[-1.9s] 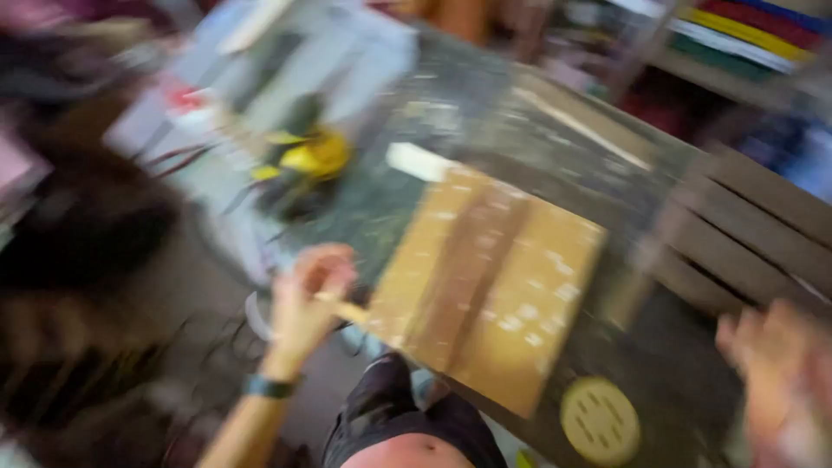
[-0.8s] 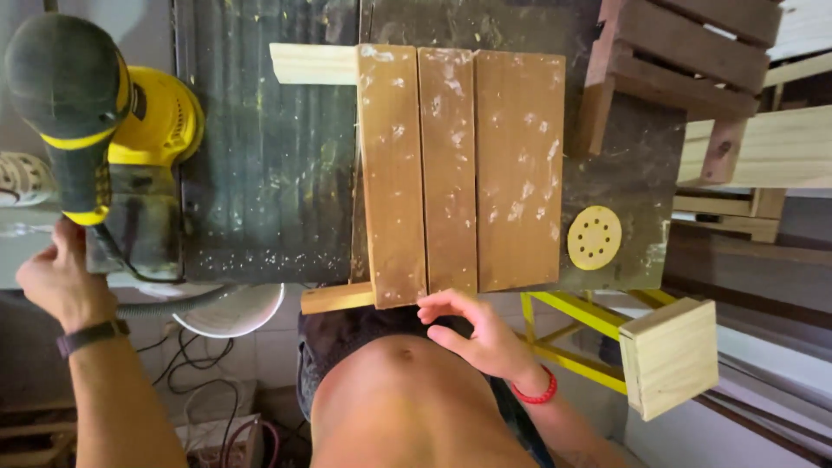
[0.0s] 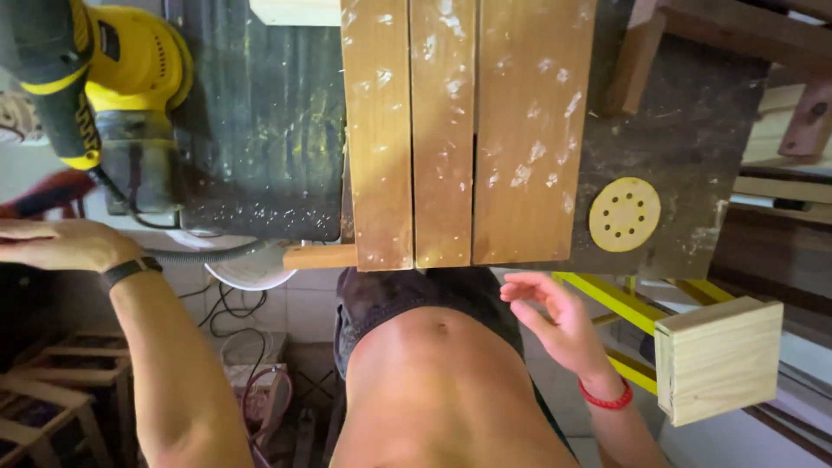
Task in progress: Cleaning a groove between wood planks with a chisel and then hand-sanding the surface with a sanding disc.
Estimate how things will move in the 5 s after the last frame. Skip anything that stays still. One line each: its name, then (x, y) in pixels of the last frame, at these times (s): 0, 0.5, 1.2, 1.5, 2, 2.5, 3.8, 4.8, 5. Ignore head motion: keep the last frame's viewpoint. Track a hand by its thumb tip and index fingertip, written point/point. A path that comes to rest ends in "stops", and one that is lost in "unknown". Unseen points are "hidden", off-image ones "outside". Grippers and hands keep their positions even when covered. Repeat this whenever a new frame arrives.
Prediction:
chisel with red and blue handle: (18, 208) (367, 297) (488, 306) (475, 300) stops
left hand: outside/(2, 220) (412, 294)/(412, 283) (460, 307)/(474, 287) (450, 292)/(476, 273) (446, 291)/(455, 282) (450, 301)/(433, 291) stops
right hand: (513, 307)/(504, 284) (452, 326)/(463, 278) (487, 344)/(491, 301) (470, 339)/(478, 294) (469, 339)/(476, 295) (467, 346)/(475, 301) (465, 340)/(474, 296) stops

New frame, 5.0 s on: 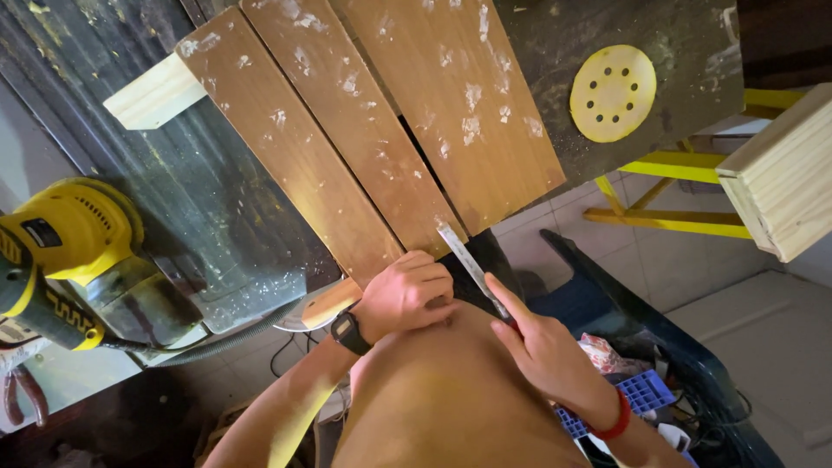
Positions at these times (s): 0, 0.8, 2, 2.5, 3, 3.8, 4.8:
chisel with red and blue handle: (489, 291) (523, 292) (500, 308) (497, 308) (501, 307) (545, 264) (474, 250)
left hand: (458, 295)/(439, 301) (446, 276)/(433, 241) (420, 267)/(443, 260) (431, 266)/(444, 257) (435, 268)/(445, 255) (485, 308)/(500, 279) (416, 242)/(403, 218)
right hand: (496, 324)/(487, 276) (527, 337)/(528, 288) (512, 352)/(497, 312) (508, 351)/(494, 309) (514, 351)/(499, 309) (554, 313)/(565, 255) (495, 295)/(479, 251)

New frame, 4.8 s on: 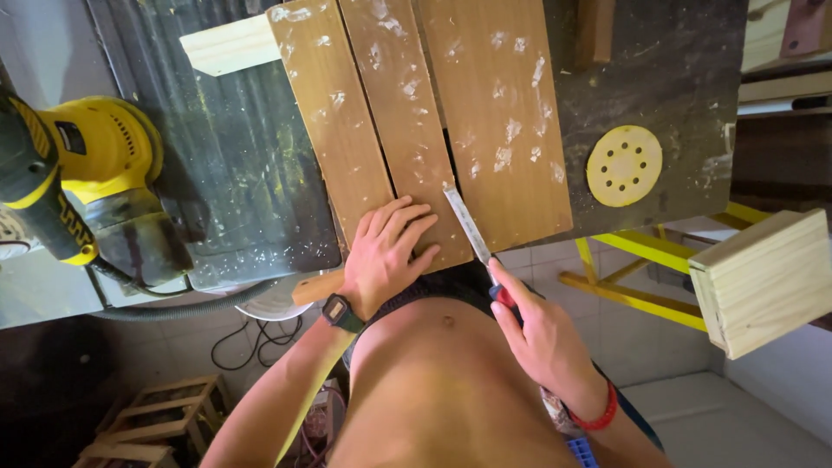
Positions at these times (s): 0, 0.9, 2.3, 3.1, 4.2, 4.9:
chisel with red and blue handle: (489, 264) (488, 271) (489, 258) (555, 258) (615, 210) (589, 222)
left hand: (436, 244)/(432, 217) (435, 245)/(432, 219) (438, 244)/(434, 220) (484, 316)/(501, 269) (475, 232)/(447, 191) (461, 191)/(424, 150)
right hand: (499, 309)/(493, 266) (492, 309)/(490, 266) (500, 300)/(493, 254) (564, 300)/(559, 255) (630, 252)/(615, 208) (609, 263)/(594, 217)

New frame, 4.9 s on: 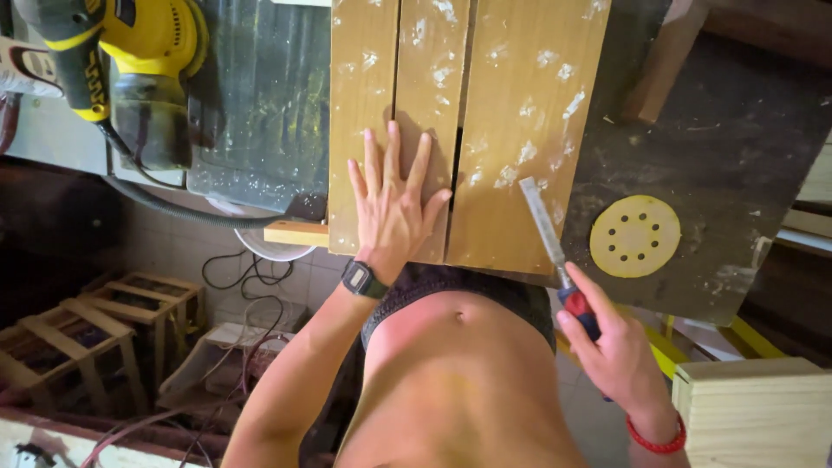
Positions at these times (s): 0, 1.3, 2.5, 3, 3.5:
chisel with red and blue handle: (562, 270) (408, 209) (409, 205) (492, 233) (533, 240)
left hand: (449, 190)/(426, 136) (418, 222)/(400, 165) (421, 220)/(401, 160) (418, 148)/(391, 80) (383, 124)/(357, 57)
right hand: (563, 317)/(569, 268) (452, 273)/(451, 227) (452, 268)/(450, 221) (519, 285)/(526, 237) (539, 289)/(571, 248)

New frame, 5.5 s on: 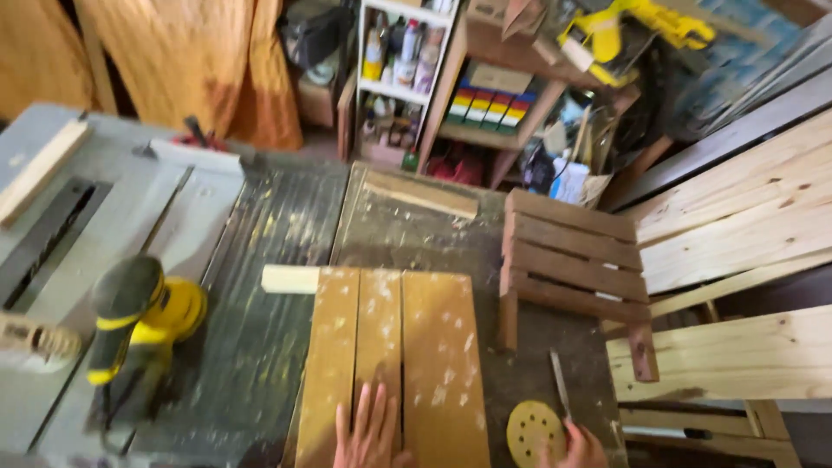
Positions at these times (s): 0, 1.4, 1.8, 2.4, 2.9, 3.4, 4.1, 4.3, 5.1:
yellow perforated sanding disc: (534, 434) (534, 434) (531, 427) (525, 416) (543, 437) (491, 454) outside (480, 448) (470, 411)
left hand: (405, 451)/(393, 399) (90, 412)/(40, 398) (79, 318)/(144, 331) unknown
right hand: (530, 442)/(554, 421) (353, 429)/(356, 407) (329, 441)/(337, 418) (501, 445)/(523, 417) (554, 437)/(545, 438) (523, 454)/(511, 444) outside/(458, 459) (461, 448)/(478, 426) (458, 415)/(442, 400)

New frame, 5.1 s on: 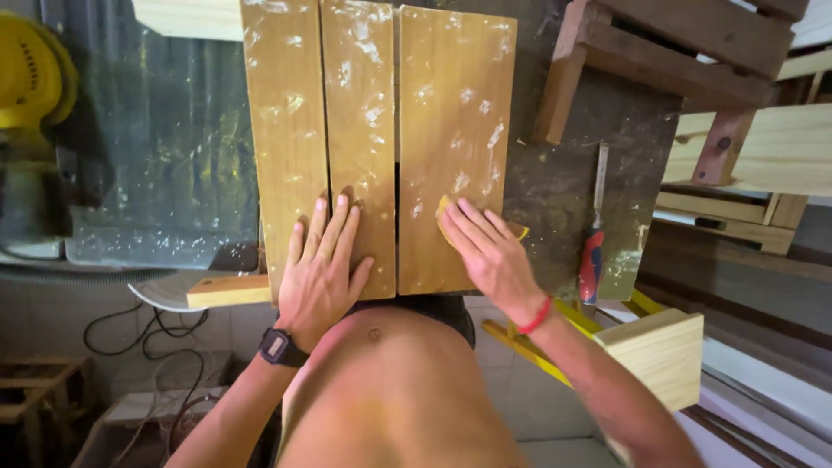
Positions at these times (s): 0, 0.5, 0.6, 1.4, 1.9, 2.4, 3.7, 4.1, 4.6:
yellow perforated sanding disc: (478, 225) (485, 227) (495, 216) (475, 216) (474, 223) (478, 221) (499, 192) (483, 213) (485, 215)
right hand: (462, 234)/(444, 216) (467, 235)/(447, 218) (472, 231)/(453, 215) (455, 228)/(437, 211) (453, 226)/(436, 211) (455, 232)/(437, 219) (467, 211)/(450, 201) (458, 226)/(441, 214) (461, 231)/(442, 221)

